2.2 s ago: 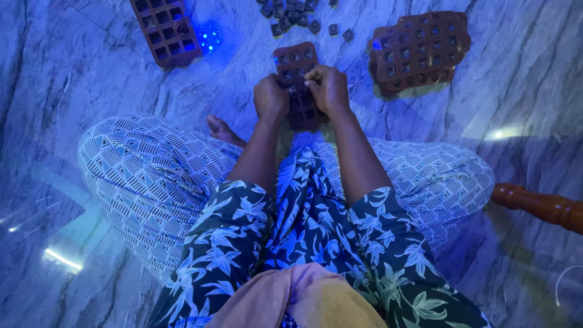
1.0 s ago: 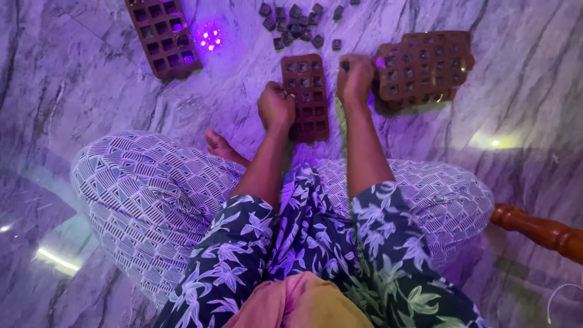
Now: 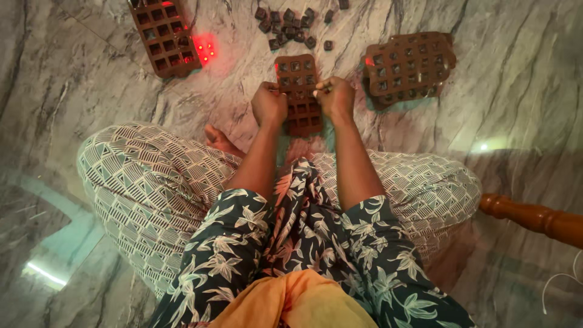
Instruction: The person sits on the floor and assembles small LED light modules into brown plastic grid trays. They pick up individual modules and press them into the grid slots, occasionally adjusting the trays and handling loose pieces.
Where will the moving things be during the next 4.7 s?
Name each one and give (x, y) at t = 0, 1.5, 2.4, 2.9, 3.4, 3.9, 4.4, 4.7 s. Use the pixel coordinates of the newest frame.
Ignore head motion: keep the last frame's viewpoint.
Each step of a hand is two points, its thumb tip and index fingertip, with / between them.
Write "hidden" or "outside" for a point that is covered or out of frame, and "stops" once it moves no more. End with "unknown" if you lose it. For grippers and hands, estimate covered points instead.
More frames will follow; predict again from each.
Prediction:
small dark LED module: (328, 45) (326, 90) (315, 98) hidden hidden hidden hidden hidden
small dark LED module: (310, 42) (310, 42) (310, 42) (310, 42) (310, 42) (306, 41) (309, 86) (319, 91)
left hand: (282, 96)/(276, 88) (282, 97)/(276, 88) (284, 96)/(278, 89) (285, 97)/(279, 90) (286, 95)/(279, 87) (280, 95)/(275, 83) (298, 96)/(301, 77) (295, 94)/(293, 90)
right hand: (315, 93)/(321, 89) (323, 92)/(325, 89) (317, 102)/(319, 97) (319, 100)/(320, 98) (321, 43)/(320, 39) (309, 41)/(308, 35) (311, 88)/(311, 85) (322, 95)/(318, 88)

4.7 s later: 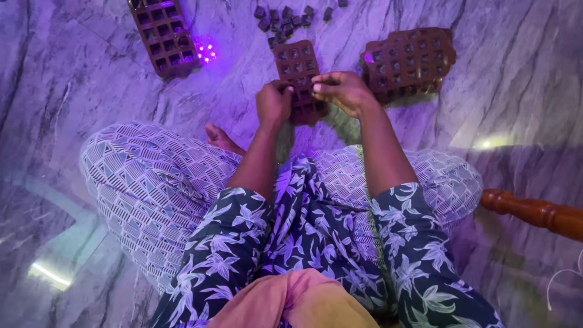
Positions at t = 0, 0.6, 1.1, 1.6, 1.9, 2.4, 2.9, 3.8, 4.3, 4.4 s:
brown plastic grid tray: (300, 82) (299, 79) (300, 79) (298, 78) (298, 80) (295, 78) (297, 80) (288, 73) (301, 74) (301, 74)
small dark LED module: hidden hidden hidden hidden hidden hidden hidden (312, 59) (314, 88) (322, 92)
left hand: (291, 88)/(288, 83) (289, 94)/(281, 96) (292, 90)/(284, 94) (291, 94)/(280, 95) (298, 98)/(283, 99) (292, 97)/(282, 99) (290, 94)/(278, 90) (277, 83)/(266, 77) (291, 90)/(287, 90) (289, 91)/(287, 95)
right hand: (317, 87)/(313, 81) (309, 95)/(313, 88) (310, 91)/(315, 87) (308, 91)/(313, 87) (311, 92)/(313, 89) (304, 96)/(305, 90) (306, 55)/(309, 44) (305, 70)/(305, 59) (311, 99)/(312, 88) (317, 98)/(316, 91)

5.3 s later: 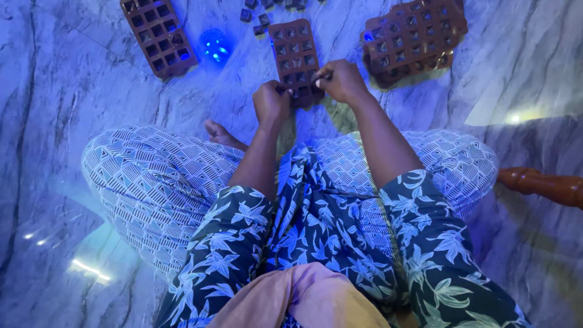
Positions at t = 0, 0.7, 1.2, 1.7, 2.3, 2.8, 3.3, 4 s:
small dark LED module: (323, 77) (313, 85) (313, 85) (315, 79) (310, 84) (311, 82) (310, 84) (329, 73)
left hand: (289, 91)/(283, 87) (293, 95)/(288, 82) (298, 96)/(294, 89) (288, 96)/(291, 89) (300, 95)/(297, 85) (302, 96)/(301, 85) (298, 96)/(301, 87) (300, 97)/(295, 82)
right hand: (319, 85)/(318, 77) (306, 96)/(316, 85) (309, 98)/(310, 79) (309, 86)/(309, 79) (307, 91)/(314, 85) (307, 85)/(313, 84) (308, 91)/(313, 85) (323, 81)/(322, 71)

